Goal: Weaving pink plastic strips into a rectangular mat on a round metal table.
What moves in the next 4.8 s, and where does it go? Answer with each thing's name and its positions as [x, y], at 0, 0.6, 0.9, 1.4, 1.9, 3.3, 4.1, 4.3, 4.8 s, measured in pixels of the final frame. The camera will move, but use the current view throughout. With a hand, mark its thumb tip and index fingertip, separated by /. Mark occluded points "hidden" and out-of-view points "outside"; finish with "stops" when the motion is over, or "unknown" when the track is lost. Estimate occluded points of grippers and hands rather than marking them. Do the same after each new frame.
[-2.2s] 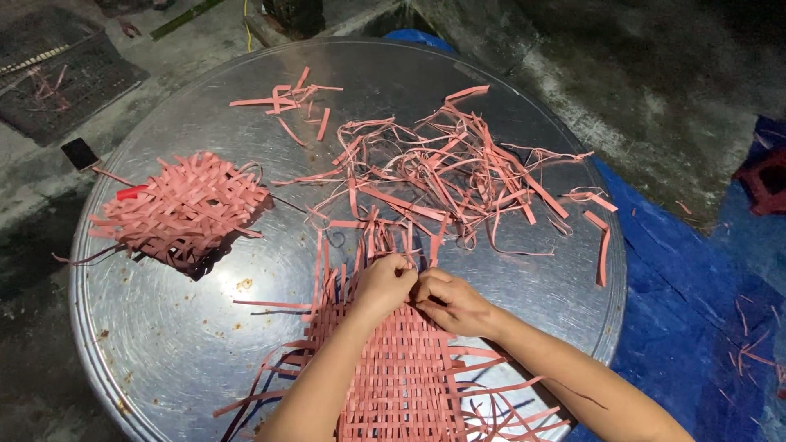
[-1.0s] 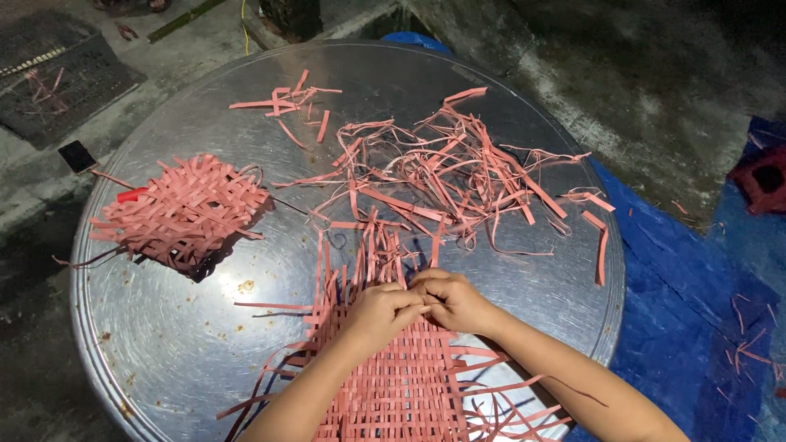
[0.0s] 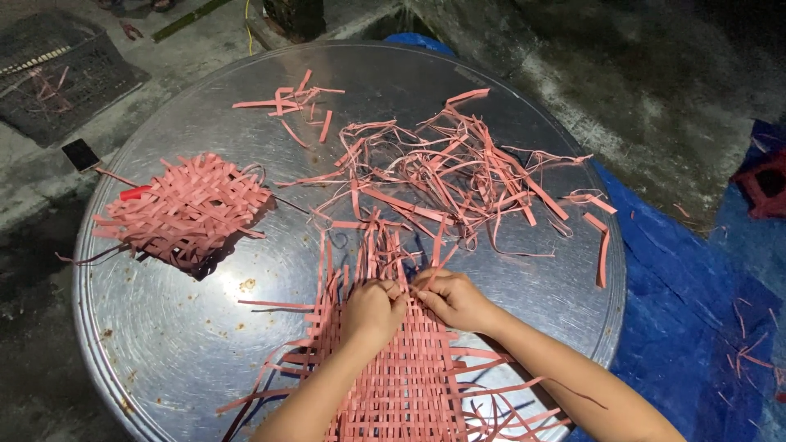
left hand: [406, 303]/[400, 306] [404, 307]/[394, 314] [398, 304]/[391, 310] [398, 304]/[393, 308] [401, 302]/[404, 299] [394, 289]/[384, 280] [394, 282]/[395, 277] [402, 285]/[388, 273] [404, 287]/[385, 272]
right hand: [417, 289]/[422, 303] [435, 309]/[433, 288] [436, 323]/[437, 297] [408, 304]/[410, 299] [408, 300]/[408, 298] [407, 295]/[408, 295] [411, 296]/[410, 296] stops

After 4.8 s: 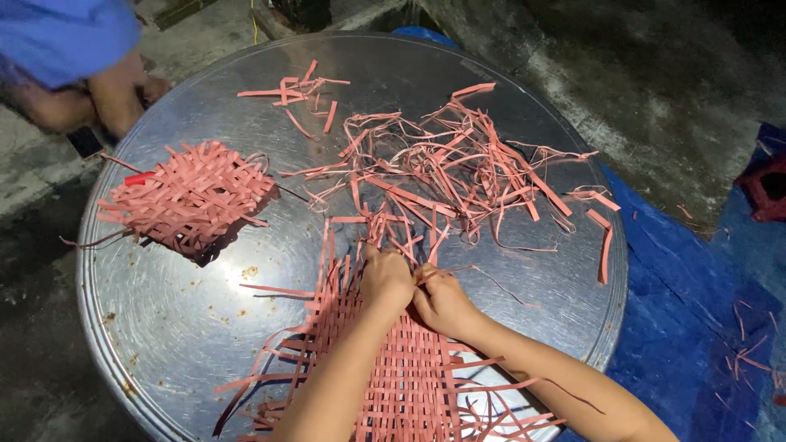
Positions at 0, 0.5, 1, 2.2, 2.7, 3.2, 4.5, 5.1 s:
thin pink plastic strip: [416, 282] [413, 282] [402, 289] [397, 293] [398, 294] [400, 294] [394, 300] [394, 299]
left hand: [406, 279]/[388, 264] [401, 278]/[393, 270] [403, 304]/[413, 301] [397, 298]/[397, 293] [389, 298]/[388, 300] stops
right hand: [415, 288]/[413, 288] [410, 288]/[409, 288] [406, 286]/[403, 289] [403, 291]/[406, 298] [406, 291]/[415, 299] [434, 284]/[434, 283] [426, 319]/[427, 302] [425, 315]/[425, 297]

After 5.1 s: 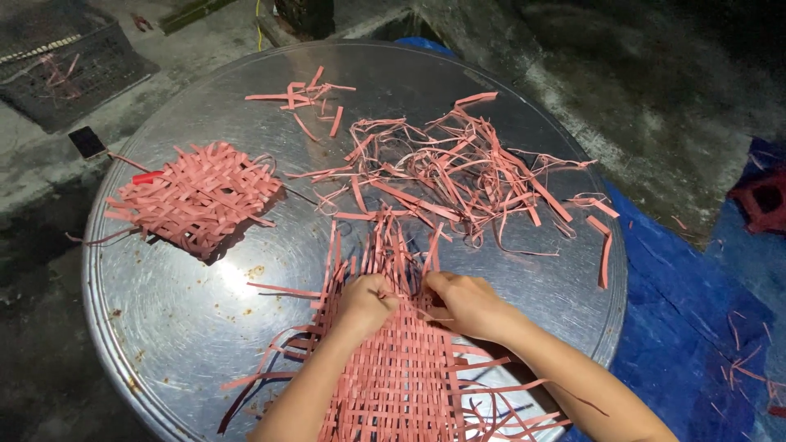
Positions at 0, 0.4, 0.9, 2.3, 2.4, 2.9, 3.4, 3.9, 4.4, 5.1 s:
left hand: [390, 303]/[391, 305] [390, 301]/[391, 303] [389, 287]/[394, 293] [386, 283]/[387, 284] [387, 281]/[386, 281] [402, 278]/[404, 280] [380, 279]/[386, 279] [381, 269]/[380, 271] [386, 277]/[382, 271] [394, 279]/[390, 277]
right hand: [431, 315]/[431, 297] [408, 311]/[400, 298] [402, 300]/[399, 294] [402, 295]/[408, 300] stops

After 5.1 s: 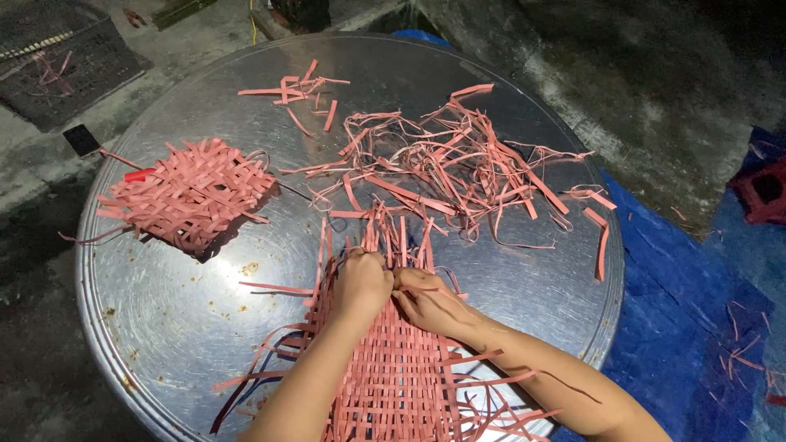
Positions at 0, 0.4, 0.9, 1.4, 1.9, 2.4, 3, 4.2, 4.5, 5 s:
thin pink plastic strip: [404, 287] [404, 289] [404, 290] [403, 294] [401, 296] [400, 296] [388, 285] [381, 283] [381, 283] [386, 288]
left hand: [389, 272]/[385, 271] [381, 257]/[366, 260] [366, 257]/[363, 261] [394, 274]/[373, 266] [382, 265]/[378, 268] [385, 271]/[369, 268] [379, 290]/[369, 292] [378, 284]/[360, 285] stops
right hand: [396, 294]/[399, 293] [397, 295]/[398, 293] [399, 295]/[400, 294] [397, 298]/[400, 295] [395, 297]/[395, 293] [392, 301]/[397, 297] [392, 289]/[395, 291] [391, 294]/[386, 292] [393, 292]/[386, 293] [422, 262]/[411, 264]

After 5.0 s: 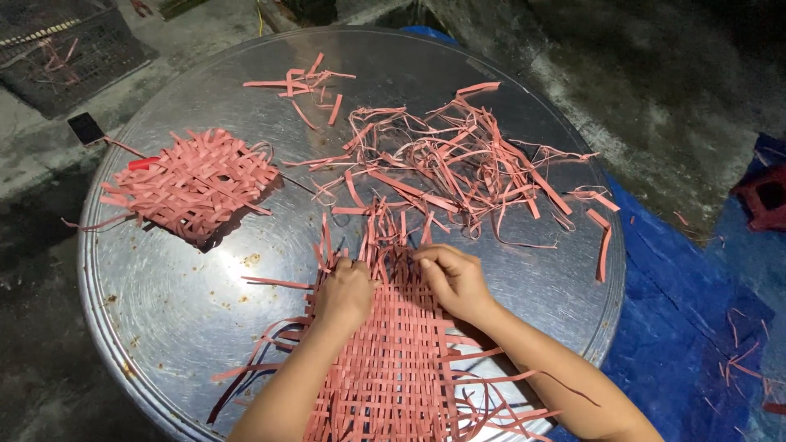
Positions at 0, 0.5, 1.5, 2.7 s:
right hand: [426, 258]/[415, 260] [453, 236]/[442, 239] [444, 289]/[449, 292] [442, 286]/[446, 289]

